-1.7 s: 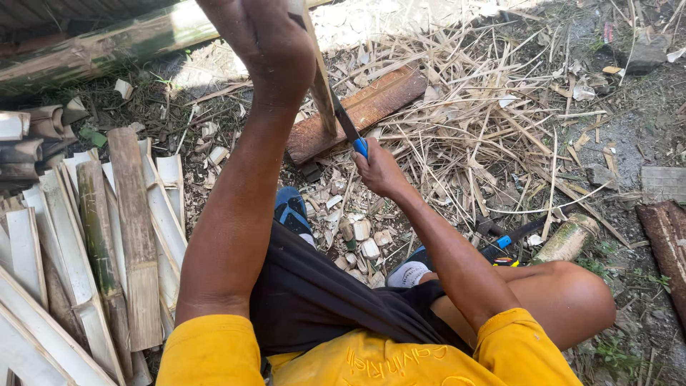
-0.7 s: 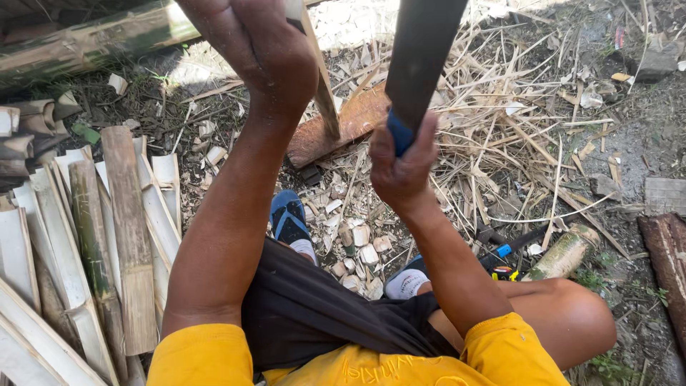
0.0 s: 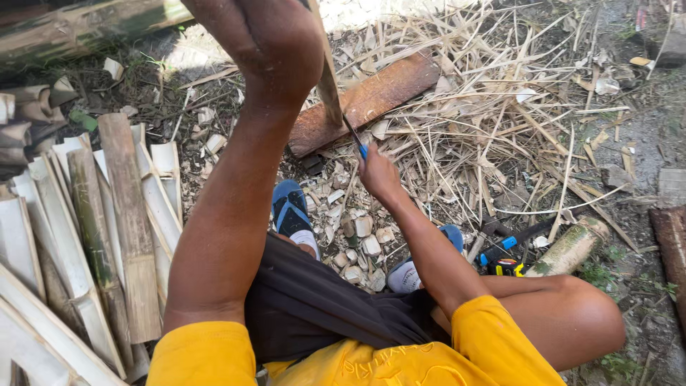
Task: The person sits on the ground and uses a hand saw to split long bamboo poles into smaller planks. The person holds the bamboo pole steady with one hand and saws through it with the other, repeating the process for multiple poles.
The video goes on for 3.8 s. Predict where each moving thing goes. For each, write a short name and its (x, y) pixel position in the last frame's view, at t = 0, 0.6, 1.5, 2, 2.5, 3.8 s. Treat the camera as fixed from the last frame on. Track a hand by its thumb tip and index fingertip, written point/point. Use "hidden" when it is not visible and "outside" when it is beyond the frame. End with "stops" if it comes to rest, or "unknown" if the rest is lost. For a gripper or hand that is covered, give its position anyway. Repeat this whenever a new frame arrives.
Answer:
split bamboo plank: (305, 55) (292, 36) (326, 82) (317, 83) (295, 76) (265, 63)
machete with blue handle: (349, 127) (334, 91) (348, 68) (323, 77) (326, 86) (317, 97)
right hand: (358, 153)/(367, 151) (354, 164)/(364, 154) (361, 142)/(373, 123) (349, 142)/(357, 134) (348, 148)/(359, 134) (341, 148)/(350, 137)

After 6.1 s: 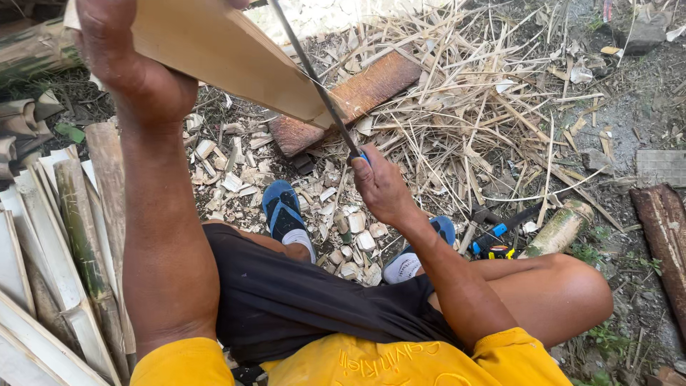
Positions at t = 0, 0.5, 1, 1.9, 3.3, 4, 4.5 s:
split bamboo plank: hidden (238, 60) (238, 60) (238, 60) (264, 65) (261, 65) (260, 61)
machete with blue handle: (325, 96) (350, 125) (358, 133) (325, 120) (298, 94) (311, 99) (322, 110)
right hand: (359, 163)/(359, 170) (354, 155)/(357, 166) (369, 166)/(374, 174) (338, 149)/(340, 158) (330, 161)/(323, 161) (331, 153)/(335, 162) (340, 159)/(341, 167)

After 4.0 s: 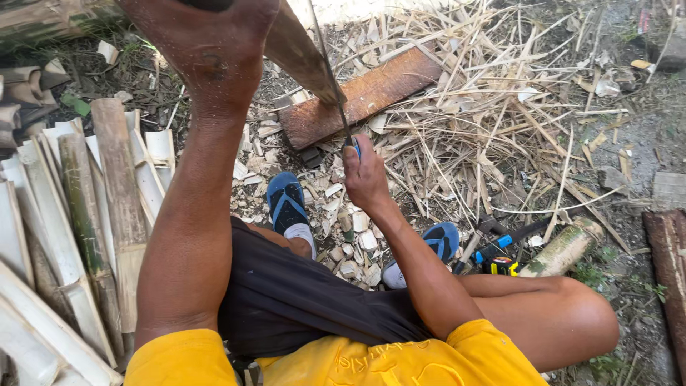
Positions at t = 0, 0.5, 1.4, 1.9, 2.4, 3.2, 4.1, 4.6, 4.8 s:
split bamboo plank: (292, 48) (290, 43) (291, 55) (284, 43) (292, 42) (237, 78) (215, 66) (224, 62) (215, 70)
machete with blue handle: (334, 86) (341, 97) (345, 102) (349, 100) (361, 129) (359, 89) (410, 27) (347, 55) (407, 53)
left hand: (261, 12)/outside outside (276, 40)/outside outside (264, 16)/outside (295, 96)/(268, 61) (301, 96)/(273, 59) (305, 100)/(280, 66) (305, 100)/(280, 64)
right hand: (351, 145)/(351, 154) (356, 151)/(355, 158) (364, 155)/(364, 169) (362, 151)/(361, 165) (363, 173)/(370, 176) (369, 152)/(371, 146) (375, 84)/(383, 72) (356, 113)/(362, 110) (359, 116)/(367, 110)

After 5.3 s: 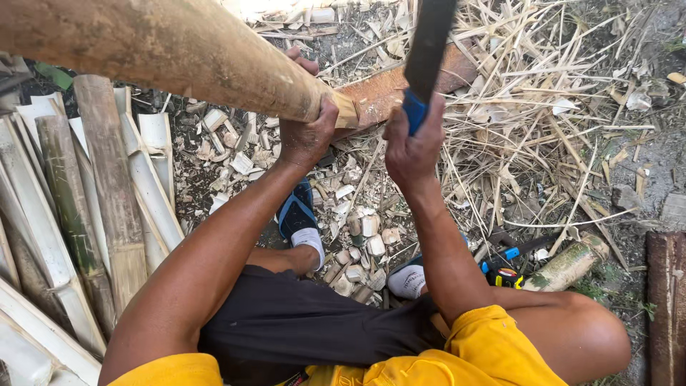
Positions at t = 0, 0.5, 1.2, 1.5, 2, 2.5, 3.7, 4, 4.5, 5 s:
split bamboo plank: (225, 59) (241, 46) (263, 31) (252, 3) (336, 55) (315, 46) (263, 44) (259, 31) (259, 34) (287, 49)
machete with blue handle: (427, 54) (357, 74) (364, 114) (367, 137) (383, 135) (380, 141) (350, 66) (319, 60) (345, 65) (383, 119)
left hand: (326, 100)/(298, 57) (333, 93)/(311, 55) (292, 43)/(255, 12) outside outside outside outside outside (218, 8)/outside (240, 9)/outside
right hand: (393, 112)/(401, 105) (368, 135)/(378, 132) (371, 172)/(380, 168) (378, 190)/(387, 185) (383, 188)/(389, 185) (383, 194)/(393, 187) (342, 133)/(352, 125) (338, 137)/(348, 121) (354, 144)/(364, 135) (382, 170)/(387, 170)

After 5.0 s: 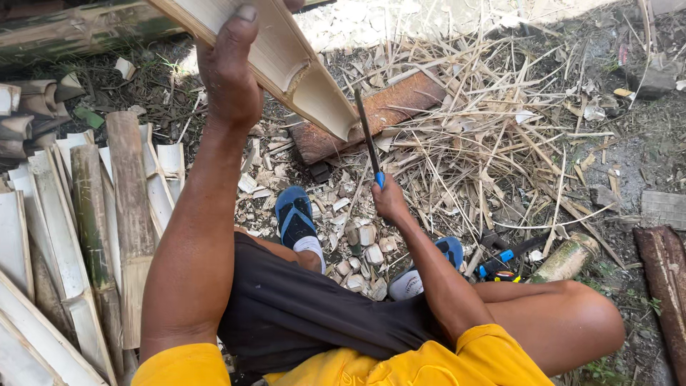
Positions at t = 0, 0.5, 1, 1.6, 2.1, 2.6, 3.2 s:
split bamboo plank: (277, 56) (288, 67) (288, 65) (277, 60) (259, 58) (264, 52) (259, 56)
machete with blue handle: (369, 137) (366, 111) (369, 124) (362, 117) (373, 140) (332, 120) (343, 117)
left hand: (244, 27)/(265, 11) (241, 24)/(285, 19) (246, 25)/(285, 18) (232, 20)/(271, 8) (241, 29)/outside (288, 55)/(257, 14) (285, 59)/(261, 30)
right hand: (372, 182)/(377, 182) (376, 170)/(379, 166) (381, 174)/(386, 172) (376, 170)/(382, 170) (378, 185)/(386, 179) (343, 166)/(348, 160) (355, 169)/(361, 165)

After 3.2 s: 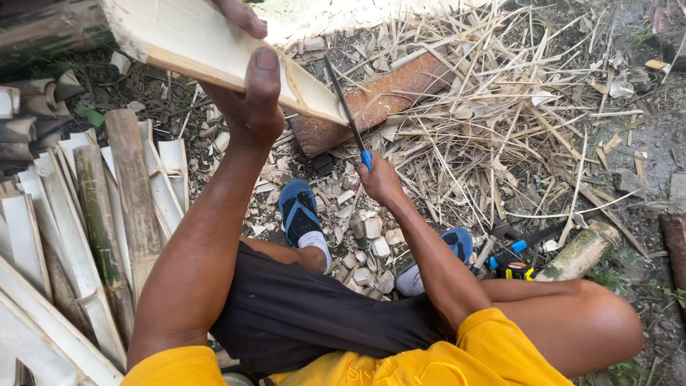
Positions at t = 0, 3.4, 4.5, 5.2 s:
split bamboo plank: (241, 59) hidden (234, 60) (226, 101)
machete with blue handle: (346, 110) (345, 109) (372, 145) (370, 107)
right hand: (360, 165)/(366, 160) (368, 177)/(372, 183) (384, 190)/(382, 204) (379, 164)/(383, 159)

